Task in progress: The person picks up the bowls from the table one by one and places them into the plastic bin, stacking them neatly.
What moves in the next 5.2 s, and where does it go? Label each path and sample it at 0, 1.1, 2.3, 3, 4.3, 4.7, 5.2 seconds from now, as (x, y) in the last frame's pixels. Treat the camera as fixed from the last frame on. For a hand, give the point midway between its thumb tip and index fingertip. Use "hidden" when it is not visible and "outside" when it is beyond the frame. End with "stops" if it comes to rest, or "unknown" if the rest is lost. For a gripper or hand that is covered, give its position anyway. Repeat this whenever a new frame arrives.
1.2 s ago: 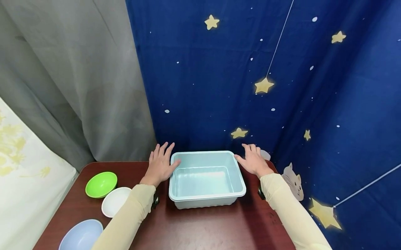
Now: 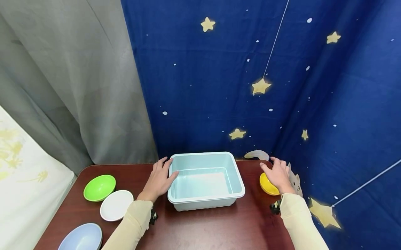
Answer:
small yellow bowl: (271, 183) (271, 183) (271, 182) (269, 180) (265, 172) (262, 166) (258, 161)
right hand: (264, 160) (273, 177) (269, 184) (268, 183) (263, 172) (260, 165) (255, 159)

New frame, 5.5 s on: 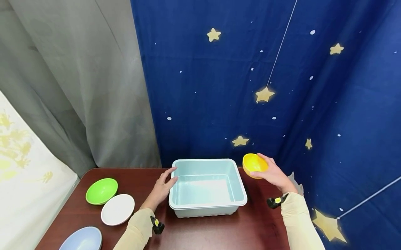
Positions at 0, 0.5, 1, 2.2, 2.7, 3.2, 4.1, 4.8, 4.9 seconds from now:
small yellow bowl: (255, 165) (242, 160) (229, 160) (213, 166) (207, 170) (204, 172) (202, 177) (202, 183) (202, 182)
right hand: (251, 163) (238, 160) (225, 159) (210, 166) (204, 170) (201, 172) (199, 176) (199, 181) (199, 181)

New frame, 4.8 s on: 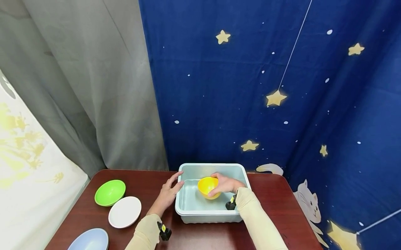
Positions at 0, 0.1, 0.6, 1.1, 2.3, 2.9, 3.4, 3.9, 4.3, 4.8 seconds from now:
left hand: (179, 177) (179, 177) (179, 177) (179, 177) (180, 177) (176, 175) (163, 180) (143, 191) (132, 199) (130, 206)
right hand: (206, 186) (206, 186) (205, 188) (205, 191) (206, 188) (221, 178) (238, 184) (240, 187) stops

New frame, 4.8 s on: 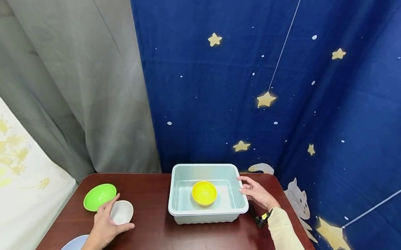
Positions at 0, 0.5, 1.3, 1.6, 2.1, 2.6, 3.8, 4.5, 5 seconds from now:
shallow white bowl: (117, 216) (117, 216) (121, 215) (122, 214) (122, 204) (129, 192) (171, 162) (191, 157) (198, 157)
left hand: (122, 209) (125, 211) (124, 213) (123, 212) (122, 201) (130, 189) (171, 160) (192, 156) (198, 157)

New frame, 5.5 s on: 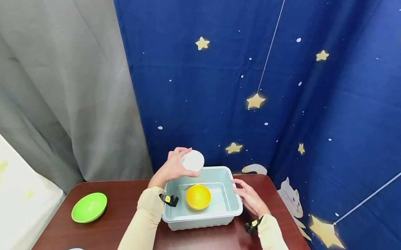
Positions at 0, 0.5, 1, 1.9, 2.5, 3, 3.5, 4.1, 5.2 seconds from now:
shallow white bowl: (191, 162) (193, 163) (195, 167) (197, 179) (197, 184) (195, 189) (195, 192) (196, 194) (196, 196)
left hand: (192, 162) (194, 164) (196, 168) (198, 181) (197, 186) (194, 190) (195, 195) (197, 196) (200, 189)

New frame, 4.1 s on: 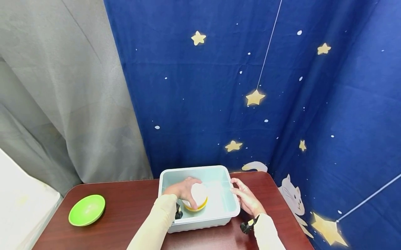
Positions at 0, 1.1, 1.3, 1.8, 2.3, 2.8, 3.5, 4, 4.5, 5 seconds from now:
left hand: (196, 197) (199, 189) (199, 181) (193, 170) (174, 166) (149, 168) (122, 177) (96, 194) (73, 215) (72, 231)

